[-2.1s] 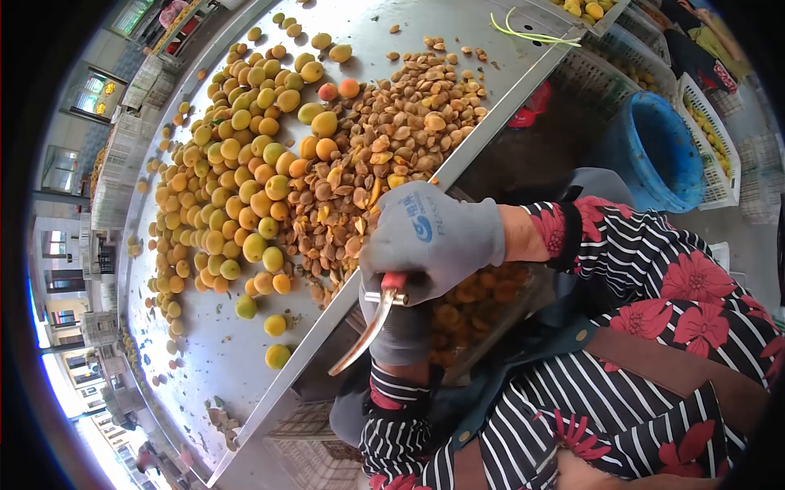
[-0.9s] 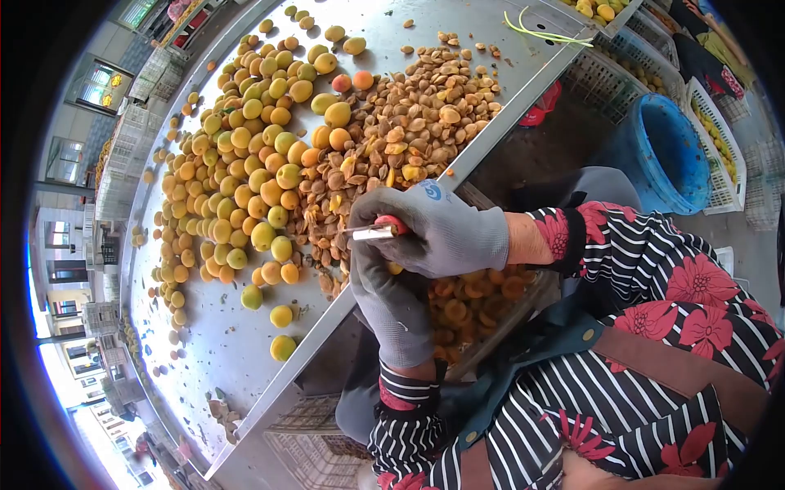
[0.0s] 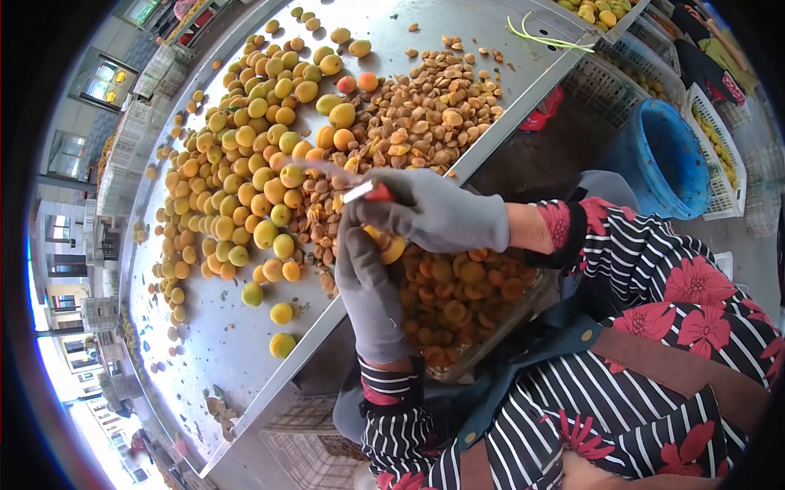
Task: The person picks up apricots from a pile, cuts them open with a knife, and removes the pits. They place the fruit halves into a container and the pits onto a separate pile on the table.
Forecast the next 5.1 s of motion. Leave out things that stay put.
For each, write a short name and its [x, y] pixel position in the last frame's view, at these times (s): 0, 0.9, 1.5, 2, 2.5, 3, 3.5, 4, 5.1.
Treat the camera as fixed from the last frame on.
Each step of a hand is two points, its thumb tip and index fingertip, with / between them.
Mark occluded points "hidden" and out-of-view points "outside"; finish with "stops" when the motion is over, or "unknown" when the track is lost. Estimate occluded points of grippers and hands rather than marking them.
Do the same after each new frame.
curved knife with red handle: [362, 189] [363, 201] [390, 67] [377, 105] [381, 109] [394, 94] [383, 97] [375, 173] [348, 156]
split orange apricot: [385, 244] [366, 238] [369, 226] [366, 226] [366, 224] [371, 225] [372, 225] [374, 206] hidden
left hand: [359, 232]/[368, 209] [341, 234]/[361, 215] [376, 224]/[370, 200] [422, 231]/[398, 199] [395, 209]/[363, 190] [386, 221]/[389, 202] [397, 203]/[385, 197] [393, 211]/[389, 197] [279, 244]/[268, 253]
right hand: [363, 234]/[363, 220] [362, 229]/[353, 203] [372, 70]/[372, 122] [349, 126]/[344, 144] [357, 129]/[348, 144] [353, 104]/[390, 155] [340, 103]/[359, 150] [373, 81]/[380, 120] [335, 177]/[349, 161]

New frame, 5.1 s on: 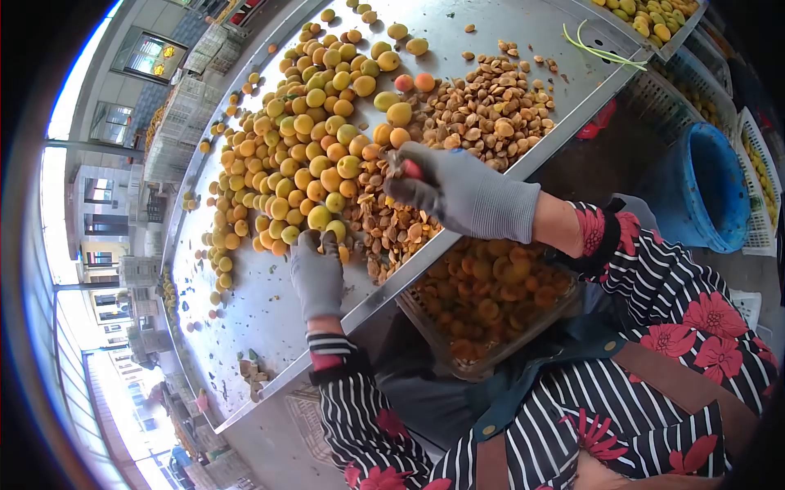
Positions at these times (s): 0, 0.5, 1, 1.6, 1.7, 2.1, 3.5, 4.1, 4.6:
curved knife with red handle: [402, 167] [388, 176] [384, 199] [387, 206] [388, 201] [385, 199] [384, 195] [394, 208] [384, 200]
yellow-green apricot: [335, 230] [356, 212] [369, 220] stops
left hand: [332, 231]/[321, 237] [374, 225]/[361, 198] [362, 232]/[368, 195] [362, 229]/[364, 199] [376, 220]/[363, 198] [360, 230]/[366, 195] [372, 224]/[369, 197] [384, 220]/[384, 212] [367, 220]/[344, 192]
right hand: [389, 187]/[403, 169] [389, 194]/[399, 195] [382, 217]/[391, 219] [386, 219]/[401, 213] [386, 218]/[399, 213] [386, 212]/[390, 215] [381, 203]/[390, 226] [392, 224]/[400, 207] [385, 206]/[401, 241]

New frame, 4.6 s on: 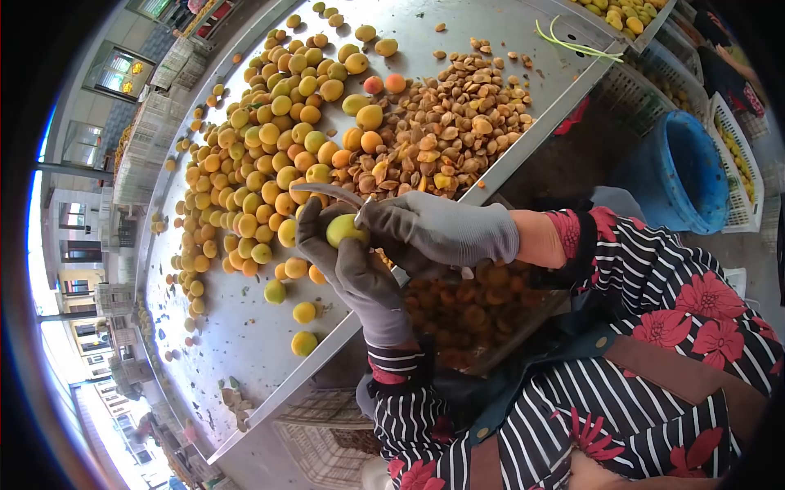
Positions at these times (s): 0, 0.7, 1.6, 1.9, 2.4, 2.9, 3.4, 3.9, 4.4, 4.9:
curved knife with red handle: [363, 207] [360, 205] [370, 226] [369, 233] [379, 222] [386, 235] [390, 234] [391, 236] [393, 240] [392, 244]
yellow-green apricot: [347, 232] [328, 228] [340, 227] [340, 231] [343, 228] [347, 234] [350, 234] [349, 239] [349, 244] [346, 246]
left hand: [344, 231]/[317, 201] [316, 239]/[316, 203] [331, 233]/[341, 203] [329, 230]/[328, 196] [338, 227]/[315, 189] [327, 242]/[331, 192] [335, 238]/[338, 191] [341, 236]/[322, 189] [329, 252]/[332, 194] [342, 256]/[305, 204]
right hand: [365, 214]/[384, 251] [359, 217]/[372, 224] [379, 244]/[371, 223] [378, 250]/[384, 239] [381, 243]/[393, 237] [394, 253]/[395, 235] [392, 251]/[392, 242] [398, 253]/[403, 240] [395, 258]/[398, 240] [394, 267]/[395, 253]

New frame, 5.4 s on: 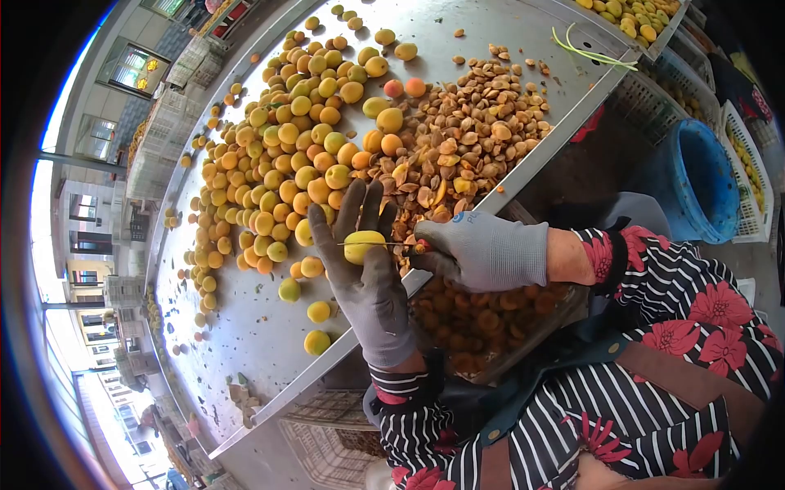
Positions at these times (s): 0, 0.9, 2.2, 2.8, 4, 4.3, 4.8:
curved knife with red handle: [413, 245] [410, 251] [402, 201] [416, 199] [394, 248] [405, 270] [418, 293]
yellow-green apricot: [364, 247] [376, 254] [419, 255] hidden hidden hidden hidden
left hand: [372, 243]/[318, 199] [356, 233]/[337, 203] [450, 242]/[339, 192] [426, 252]/[403, 212] [386, 234]/[411, 217] [394, 245]/[421, 225] [406, 250]/[431, 224]
right hand: [424, 261]/[425, 243] [412, 265]/[418, 257] [403, 223]/[391, 222] [410, 218]/[421, 214] [395, 258]/[396, 242] [409, 278]/[408, 264] [427, 292]/[428, 282]

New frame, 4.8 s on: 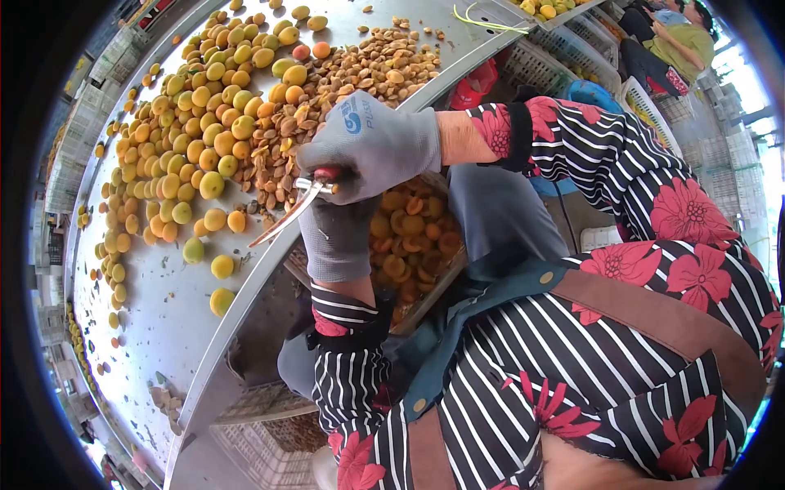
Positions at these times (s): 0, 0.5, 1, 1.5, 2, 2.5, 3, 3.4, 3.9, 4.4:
curved knife with red handle: [316, 186] [267, 103] [299, 105] [296, 109] [307, 77] [305, 90] [300, 95] [295, 119] stops
yellow-green apricot: hidden [259, 122] [290, 68] [303, 77] [307, 59] [311, 68] [243, 165] [191, 285] hidden hidden
left hand: [305, 162]/[329, 143] [307, 153]/[266, 127] [305, 137]/[269, 112] [262, 143]/[261, 129] [283, 157]/[251, 134] [295, 150]/[262, 129] [258, 202]/[232, 187] [199, 295]/[183, 288] [228, 220]/[219, 220] [218, 226]/[215, 201]
right hand: [325, 187]/[326, 171] [267, 107]/[269, 144] [290, 119]/[285, 129] [282, 130]/[289, 133] [292, 94]/[302, 116] [296, 98]/[296, 128] [291, 107]/[294, 116] [290, 130]/[298, 135] [293, 129]/[301, 131] [298, 128]/[302, 131]

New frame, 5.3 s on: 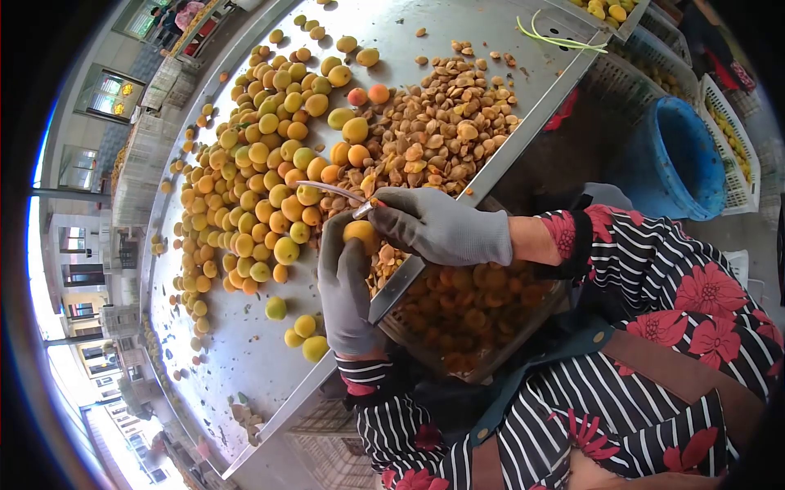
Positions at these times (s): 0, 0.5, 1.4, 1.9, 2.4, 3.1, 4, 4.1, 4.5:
curved knife with red handle: [367, 205] [360, 214] [355, 211] [346, 228] [355, 230] [358, 226] [359, 240] [358, 237] [361, 214]
whole orange apricot: [359, 236] [336, 234] [332, 230] [324, 243] [311, 243] [312, 243] [286, 268] stops
left hand: [348, 239]/[351, 213] [331, 233]/[344, 209] [319, 230]/[334, 211] [324, 227]/[329, 214] [299, 242]/[325, 210] [300, 241]/[332, 204] [271, 262]/[297, 229] [277, 258]/[297, 223] [337, 253]/[302, 226]
right hand: [369, 218]/[380, 230] [363, 226]/[377, 235] [364, 228]/[372, 221] [351, 224]/[390, 269] [358, 245]/[367, 232] [362, 242]/[380, 232] [364, 258]/[379, 247] [364, 255]/[380, 246] [364, 230]/[380, 230]

